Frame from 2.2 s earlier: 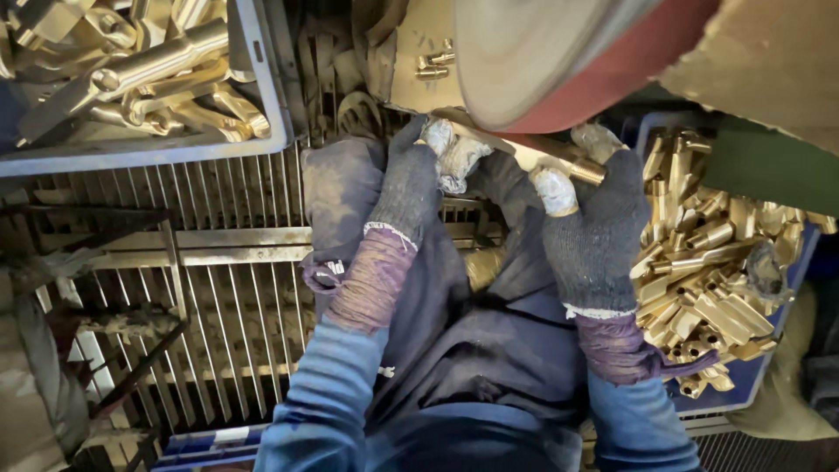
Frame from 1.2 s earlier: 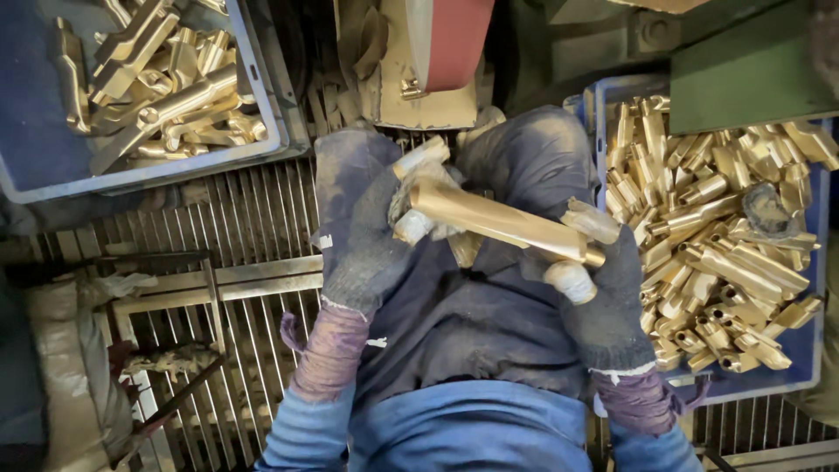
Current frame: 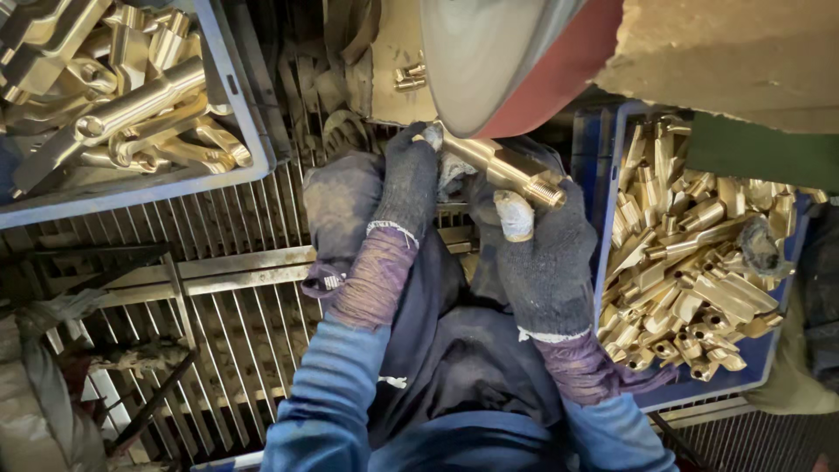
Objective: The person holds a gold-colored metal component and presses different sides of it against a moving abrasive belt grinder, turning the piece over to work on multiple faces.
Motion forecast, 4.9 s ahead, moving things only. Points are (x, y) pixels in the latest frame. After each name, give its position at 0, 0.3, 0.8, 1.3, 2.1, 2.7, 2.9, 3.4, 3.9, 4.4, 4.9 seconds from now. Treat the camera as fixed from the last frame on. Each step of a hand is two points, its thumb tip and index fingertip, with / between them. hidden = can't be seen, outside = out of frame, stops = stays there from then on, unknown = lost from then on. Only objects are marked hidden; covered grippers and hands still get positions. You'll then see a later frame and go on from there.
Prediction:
gold metal faucet spout: (498, 164) (485, 156) (466, 149) (459, 145) (497, 160) (504, 313) (503, 322) (485, 240) (462, 160) (458, 172) (460, 168)
dirty gray rag: (454, 172) (448, 166) (439, 171) (437, 170) (461, 163) (459, 252) (457, 258) (468, 183) hidden hidden hidden
left hand: (434, 129)/(437, 127) (426, 128)/(434, 126) (416, 128)/(427, 133) (415, 133)/(424, 138) (438, 124)/(447, 118) (430, 261)/(421, 216) (430, 265)/(421, 223) (446, 159)/(460, 145) (443, 132)/(445, 129) (438, 134)/(434, 140) (433, 117)/(434, 124)
right hand: (497, 198)/(533, 174) (488, 181)/(503, 163) (459, 162)/(480, 152) (455, 158)/(481, 153) (497, 195)/(530, 176) (537, 381)/(561, 325) (551, 414)/(550, 337) (506, 250)/(470, 234) (453, 195)/(442, 179) (436, 183)/(440, 148) (470, 159)/(448, 163)

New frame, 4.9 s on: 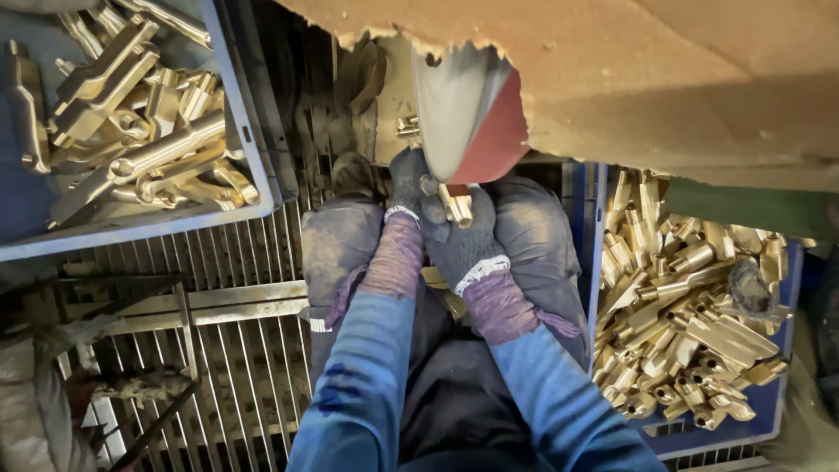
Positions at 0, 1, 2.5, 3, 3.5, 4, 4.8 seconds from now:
gold metal faucet spout: (454, 197) (479, 322) (465, 199) (454, 188) (452, 184) (468, 188) (465, 340)
dirty gray rag: hidden (413, 299) (438, 209) (434, 204) (437, 207) (444, 196) (425, 277)
left hand: (431, 150)/(432, 157) (410, 305)/(405, 255) (416, 179)/(426, 170) (411, 174)/(422, 175) (414, 178)/(424, 183) (416, 177)/(415, 159) (406, 278)/(399, 241)
right hand: (457, 187)/(436, 191) (531, 371)/(503, 321) (454, 219)/(488, 204) (443, 206)/(462, 195) (441, 199)/(460, 185) (458, 212)/(481, 198) (508, 428)/(519, 358)

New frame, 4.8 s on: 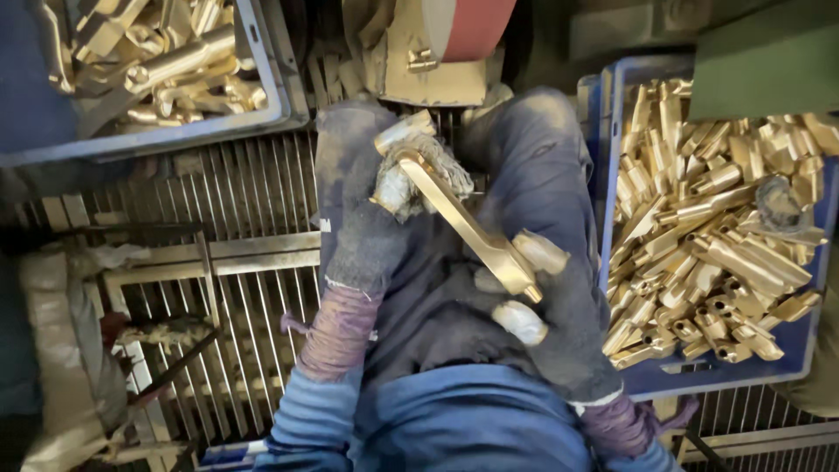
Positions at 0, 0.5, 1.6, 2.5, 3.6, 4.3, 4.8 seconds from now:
gold metal faucet spout: (469, 228) (477, 182) (458, 114) (455, 106) (243, 80) (121, 20) (121, 20)
dirty gray rag: (430, 174) (456, 133) hidden hidden (206, 132) (331, 175) (328, 171)
left hand: (412, 173)/(405, 138) (416, 135)/(426, 105) (444, 100)/(443, 106) (440, 87)/(442, 84) (190, 136)/(175, 113) (337, 181)/(303, 129) (329, 173)/(307, 135)
right hand: (510, 302)/(523, 243) (513, 180)/(458, 184) (462, 68)/(439, 70) (469, 105)/(439, 119) (501, 156)/(489, 141) (555, 151)/(569, 127) (548, 138)/(570, 108)

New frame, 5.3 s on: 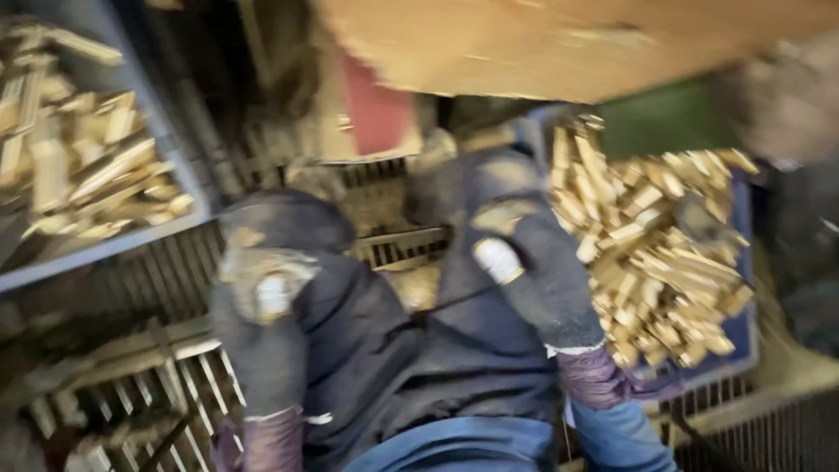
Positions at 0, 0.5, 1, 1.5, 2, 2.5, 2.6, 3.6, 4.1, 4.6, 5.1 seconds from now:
gold metal faucet spout: hidden (783, 311) (736, 288) (666, 271) (443, 330) (433, 336) (437, 332) (462, 294) (436, 308) (452, 228) (434, 180)
dirty gray rag: (278, 273) (344, 284) (286, 315) (395, 296) (350, 304) (343, 308) (352, 305) (395, 311) (370, 256) (396, 224) (409, 209)
left hand: (272, 280)/(248, 246) (385, 301)/(387, 271) (233, 308)/(213, 280) (406, 301)/(401, 271) (377, 311)/(356, 266) (373, 327)/(357, 275) (378, 327)/(363, 276) (407, 330)/(407, 277) (359, 259)/(350, 226) (391, 214)/(389, 180) (396, 185)/(398, 165)
right hand: (481, 248)/(485, 220) (519, 372)/(517, 339) (670, 291)/(659, 272) (658, 287)/(710, 267) (540, 337)/(510, 277) (481, 349)/(505, 302) (487, 349)/(510, 298) (472, 288)/(441, 270) (474, 353)/(474, 291) (492, 256)/(525, 209) (463, 200)/(500, 163)

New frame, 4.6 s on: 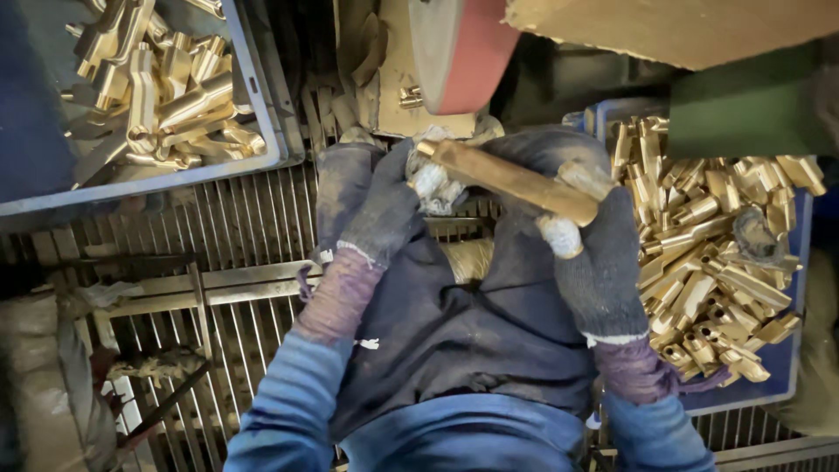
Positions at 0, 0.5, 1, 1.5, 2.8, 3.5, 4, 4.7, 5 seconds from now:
gold metal faucet spout: (509, 181) (501, 146) (477, 138) (499, 143) (489, 142) (485, 137) (486, 133) (518, 227) (501, 265)
dirty gray rag: (439, 184) (451, 173) (433, 169) (453, 170) (450, 171) (450, 168) (453, 165) (431, 217) (417, 258)
left hand: (437, 172)/(438, 140) (442, 148)/(446, 128) (421, 146)/(424, 130) (443, 143)/(445, 125) (438, 140)/(439, 129) (435, 139)/(439, 134) (437, 142)/(438, 128) (449, 223)/(431, 171) (445, 281)/(417, 214)
right hand: (541, 217)/(579, 176) (519, 158)/(558, 127) (489, 145)/(533, 130) (514, 150)/(560, 127) (506, 140)/(549, 126) (503, 130)/(548, 125) (504, 121)/(550, 119) (562, 245)/(583, 211) (557, 294)/(576, 239)

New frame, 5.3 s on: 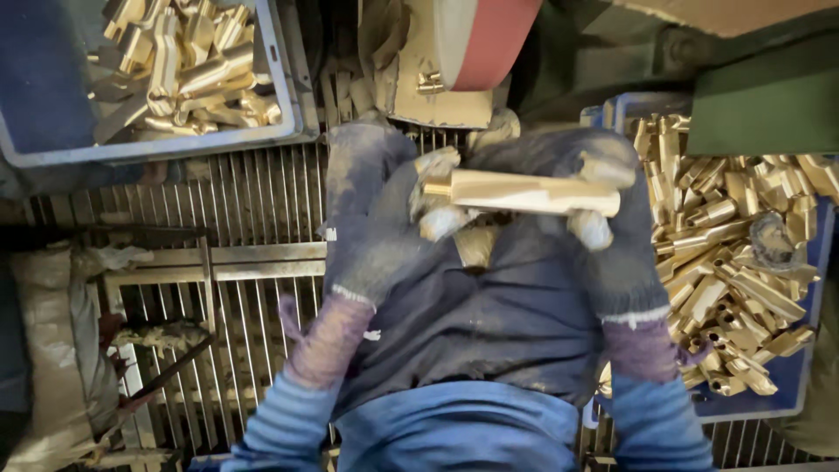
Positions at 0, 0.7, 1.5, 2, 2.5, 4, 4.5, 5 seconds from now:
gold metal faucet spout: (523, 193) (503, 105) (493, 234) (526, 178) (527, 131) (533, 126) (536, 126) (516, 124)
dirty gray rag: (439, 203) (468, 146) (436, 205) (458, 172) (472, 148) (480, 139) (483, 142) (470, 144)
left hand: (460, 212)/(444, 152) (467, 142)/(450, 119) (450, 220)/(451, 163) (454, 165)/(456, 127) (460, 129)/(470, 116) (457, 127)/(465, 116) (464, 126)/(472, 115) (451, 127)/(459, 116)
right hand: (572, 197)/(592, 160) (581, 99)/(573, 93) (509, 300)/(530, 230) (554, 219)/(601, 188) (537, 149)/(588, 116) (530, 136)/(589, 116) (530, 130)/(590, 115) (510, 121)/(568, 107)

